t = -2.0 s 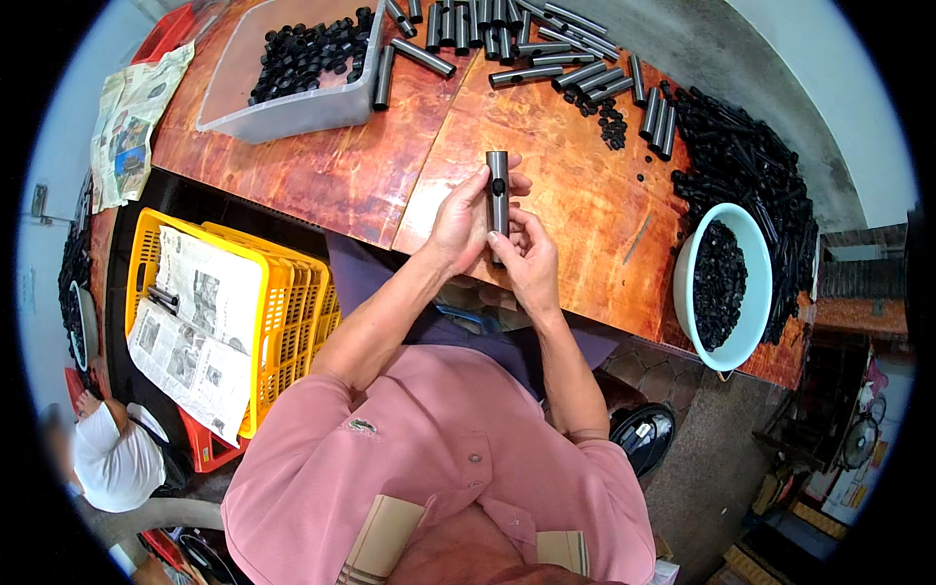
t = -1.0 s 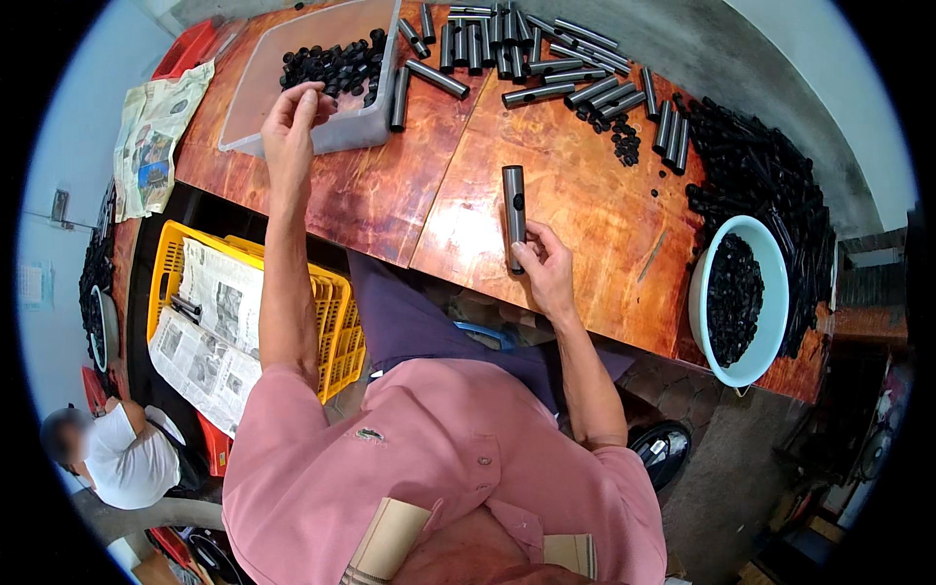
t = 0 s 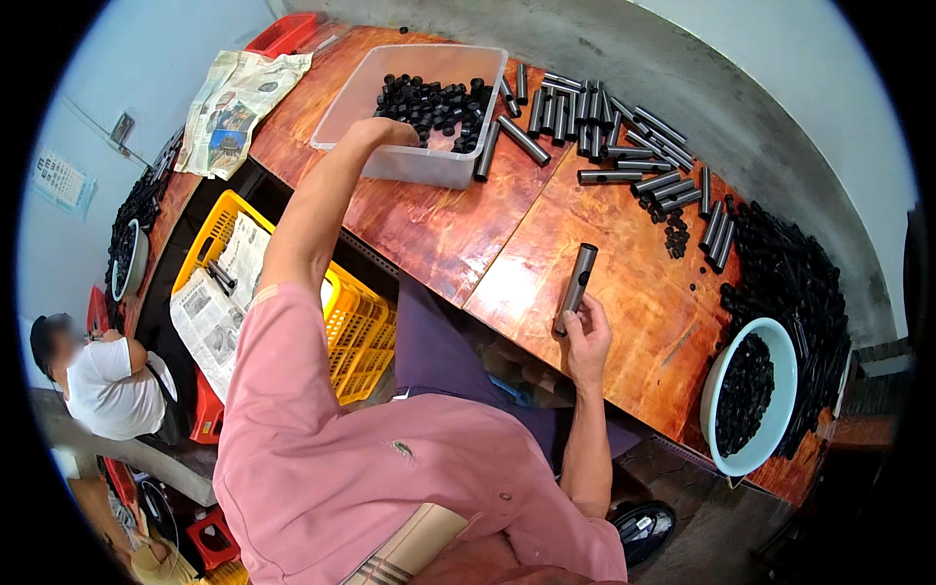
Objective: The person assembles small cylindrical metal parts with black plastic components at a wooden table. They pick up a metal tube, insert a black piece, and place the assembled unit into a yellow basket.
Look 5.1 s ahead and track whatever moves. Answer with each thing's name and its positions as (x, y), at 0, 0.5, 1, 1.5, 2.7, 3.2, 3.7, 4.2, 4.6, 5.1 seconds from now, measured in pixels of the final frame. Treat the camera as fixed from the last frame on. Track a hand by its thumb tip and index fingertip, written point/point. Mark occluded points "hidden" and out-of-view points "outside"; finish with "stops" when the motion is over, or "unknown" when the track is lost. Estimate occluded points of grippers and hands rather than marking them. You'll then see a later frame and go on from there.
metal tube with side hole: (575, 288) (572, 290) (570, 292) (564, 287) (575, 301) (586, 302) (588, 296) (612, 294) (574, 287) (575, 286)
black plastic end cap: hidden hidden (543, 217) (562, 241) (570, 263) hidden hidden hidden hidden hidden
left hand: (411, 155)/(416, 150) (416, 118)/(434, 101) (544, 218)/(550, 207) (555, 239)/(565, 228) (572, 253)/(602, 257) (587, 263)/(606, 269) (592, 250)/(609, 265) (611, 267)/(620, 274) (582, 253)/(599, 259) (582, 253)/(600, 260)
right hand: (569, 311)/(574, 293) (565, 313)/(572, 295) (563, 317)/(571, 296) (559, 319)/(567, 299) (570, 317)/(581, 310) (582, 319)/(586, 314) (581, 310)/(593, 304) (599, 305)/(606, 302) (678, 270)/(682, 263) (681, 263)/(687, 259)

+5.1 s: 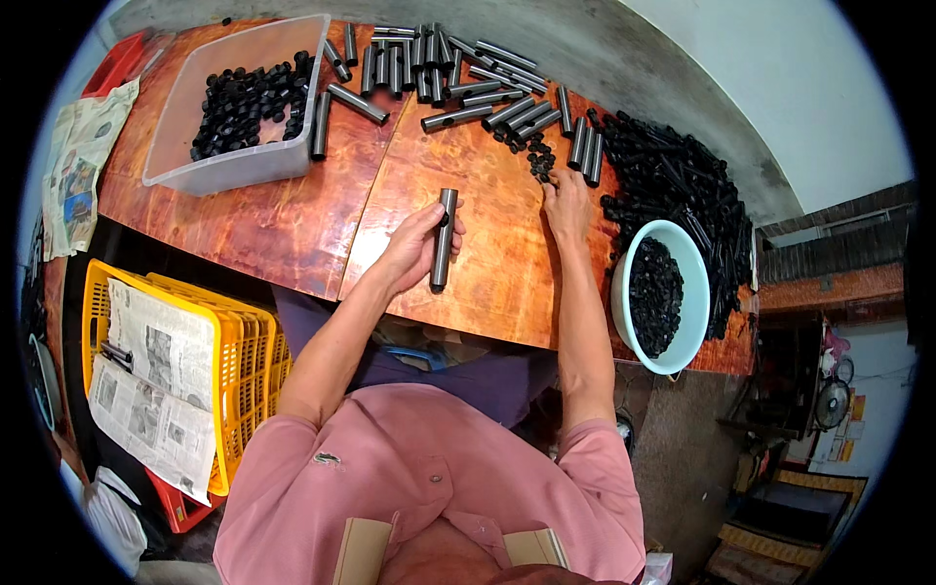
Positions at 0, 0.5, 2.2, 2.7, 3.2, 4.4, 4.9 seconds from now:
metal tube with side hole: (443, 240) (441, 238) (452, 250) (451, 252) (449, 256) (458, 277) (460, 285)
small black plastic button: hidden (478, 222) (461, 230) hidden hidden hidden hidden
left hand: (441, 204)/(462, 205) (459, 225)/(458, 199) (452, 219)/(469, 212) (460, 222)/(474, 216) (450, 225)/(464, 219) (479, 270)/(479, 239) (476, 258)/(479, 244)
right hand: (550, 184)/(556, 178) (486, 224)/(484, 224) (467, 241)/(470, 225) (465, 240)/(469, 227) (463, 243)/(470, 235) (470, 249)/(483, 232) (497, 239)/(483, 239)

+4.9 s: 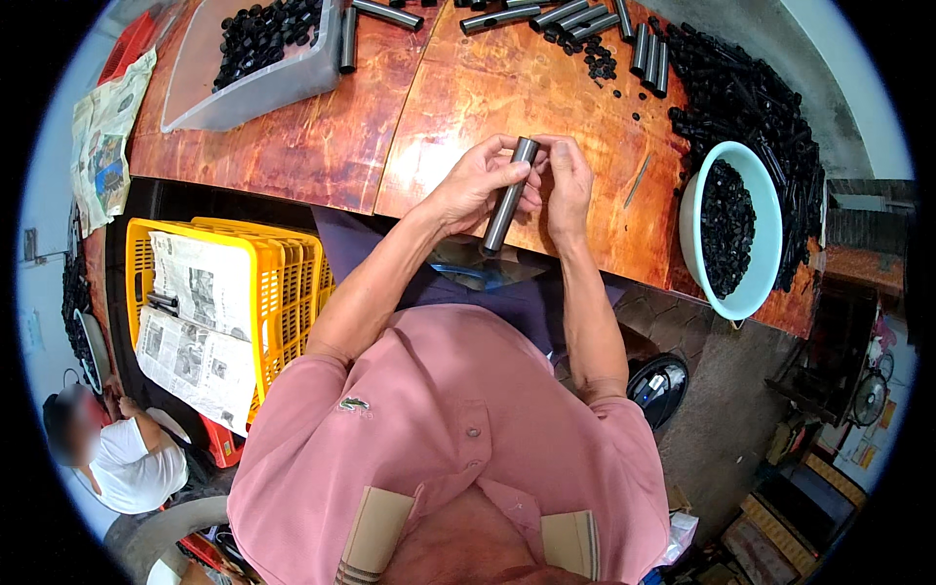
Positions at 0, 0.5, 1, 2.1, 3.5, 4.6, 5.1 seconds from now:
metal tube with side hole: (509, 195) (501, 170) (505, 179) (493, 200) (474, 195) (256, 247) (254, 245)
left hand: (526, 163)/(531, 149) (507, 127)/(512, 122) (520, 140)/(524, 126) (506, 176)/(512, 164) (476, 176)/(477, 177) (248, 240)/(245, 251) (248, 241)/(239, 249)
right hand: (550, 143)/(535, 144) (522, 176)/(518, 161) (506, 193)/(513, 169) (488, 225)/(498, 183) (492, 206)/(503, 167) (527, 176)/(523, 157) (525, 177)/(522, 159)

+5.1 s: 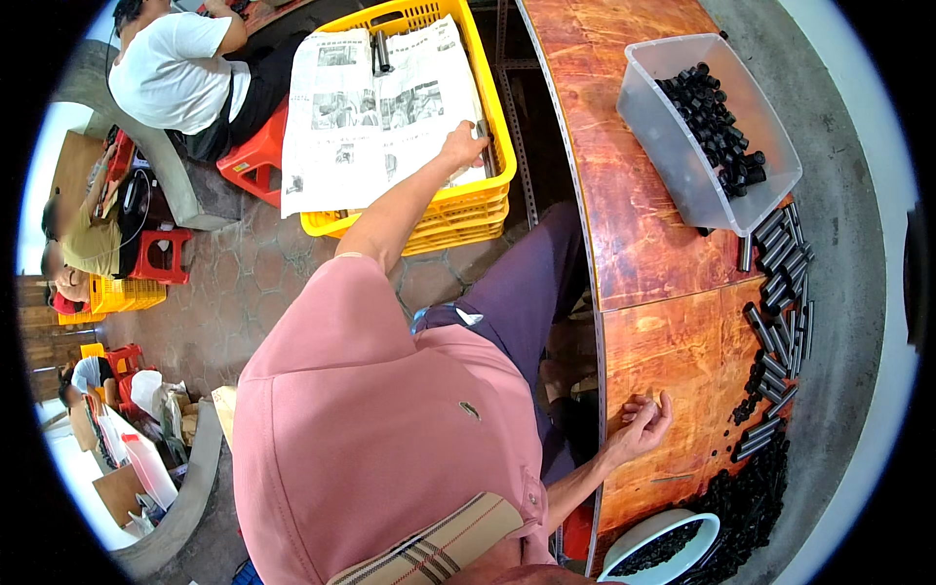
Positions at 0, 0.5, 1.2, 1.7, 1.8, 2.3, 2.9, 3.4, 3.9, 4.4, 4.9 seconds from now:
metal tube with side hole: (744, 252) (744, 252) (744, 252) (744, 252) (744, 252) (744, 252) (744, 252) (743, 252) (735, 318) (726, 377) (720, 369)
metal tube with side hole: (736, 227) (736, 227) (736, 227) (736, 227) (736, 227) (736, 227) (736, 227) (748, 238) (766, 282) stops
left hand: (487, 141)/(471, 130) (481, 145)/(474, 133) (483, 143)/(474, 127) (489, 144)/(475, 130) (488, 145)/(475, 131) (477, 109)/(467, 98) (711, 277)/(734, 265) (711, 257)/(725, 242) (689, 303)/(711, 279) (705, 360)/(710, 344) (709, 319)/(708, 333)
right hand: (652, 403)/(662, 392) (649, 402)/(660, 392) (647, 398)/(656, 391) (648, 398)/(654, 389) (648, 397)/(654, 389) (637, 395)/(643, 387) (634, 385)/(638, 379) stops

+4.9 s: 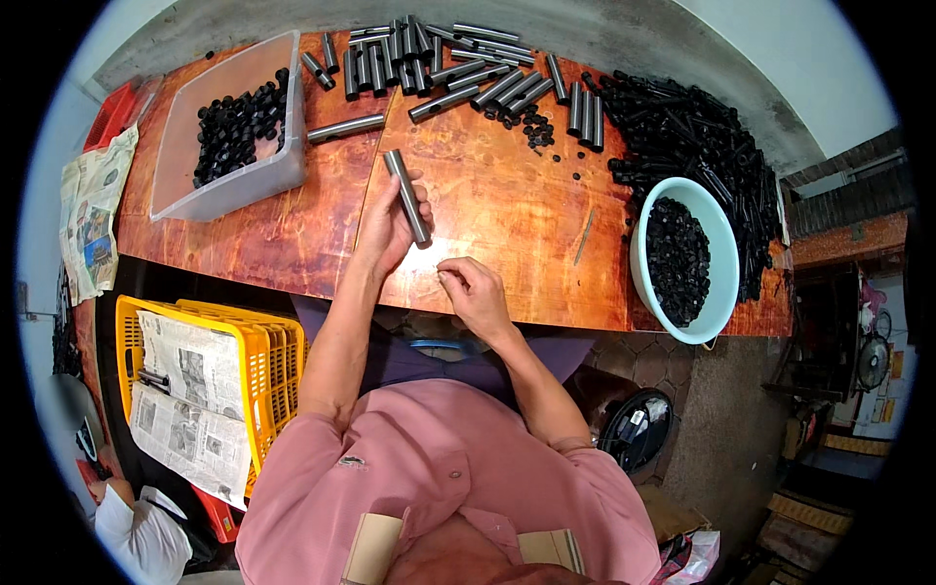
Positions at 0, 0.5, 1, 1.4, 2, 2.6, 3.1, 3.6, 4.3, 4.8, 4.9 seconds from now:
metal tube with side hole: (408, 197) (408, 203) (416, 208) (412, 207) (411, 203) (407, 214) (397, 220) (406, 219) (374, 196) stops
long black plastic insert: hidden hidden hidden hidden hidden (523, 171) (458, 190) (455, 181) (449, 254) (441, 252) (441, 251)
left hand: (396, 177)/(417, 176) (395, 180)/(415, 174) (407, 181)/(432, 175) (400, 180)/(424, 173) (402, 175)/(425, 168) (420, 186)/(434, 185) (433, 200)/(439, 195) (441, 205)/(444, 199) (367, 171)/(394, 165) stops
right hand: (446, 274)/(445, 266) (444, 275)/(443, 267) (445, 277)/(446, 269) (469, 256)/(465, 247) (627, 161)/(624, 159) (567, 136)/(561, 126) (494, 147)/(489, 149) (451, 192)/(448, 191) (456, 273)/(460, 257) (447, 267)/(450, 252) (445, 266)/(449, 254)

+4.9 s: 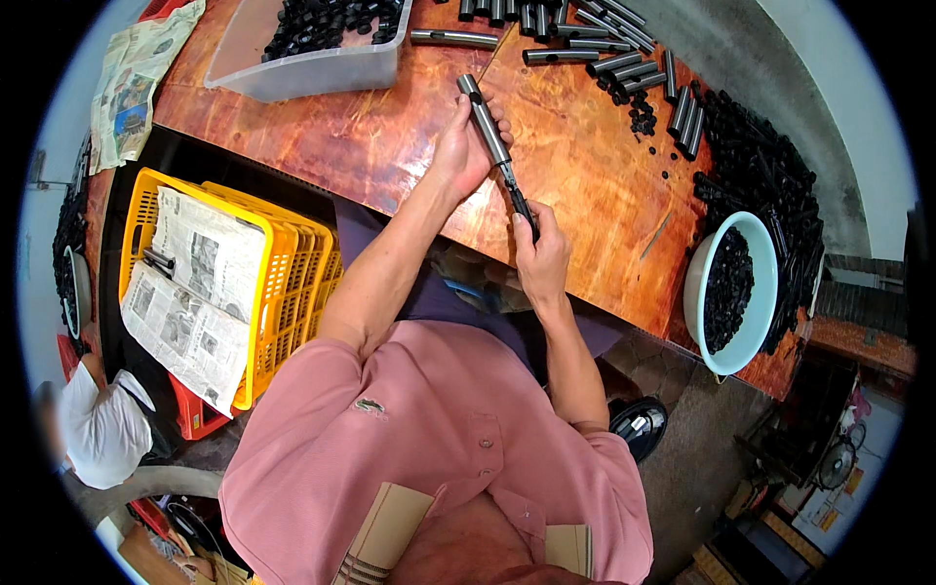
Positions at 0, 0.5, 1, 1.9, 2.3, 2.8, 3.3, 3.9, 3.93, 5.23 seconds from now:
metal tube with side hole: (484, 120) (482, 120) (488, 117) (514, 112) (523, 108) (562, 132) (585, 157) (595, 162) (594, 162) (506, 136)
long black plastic insert: (519, 200) (513, 195) (512, 193) (526, 191) (532, 188) (534, 229) (531, 237) (531, 236) (531, 236) (524, 232)
left hand: (463, 94)/(489, 98) (458, 95)/(488, 98) (469, 97)/(497, 103) (508, 125)/(528, 133) (533, 147)/(540, 141) (559, 193)/(566, 177) (557, 208)/(564, 193) (553, 205)/(570, 205) (553, 206)/(569, 205) (480, 81)/(512, 101)
right hand: (520, 218)/(526, 206) (511, 205)/(519, 193) (507, 198)/(516, 191) (520, 196)/(530, 192) (526, 195)/(537, 190) (614, 157)/(604, 148) (586, 150)/(569, 144) (595, 154)/(580, 149) (595, 154)/(580, 149) (550, 240)/(554, 217)

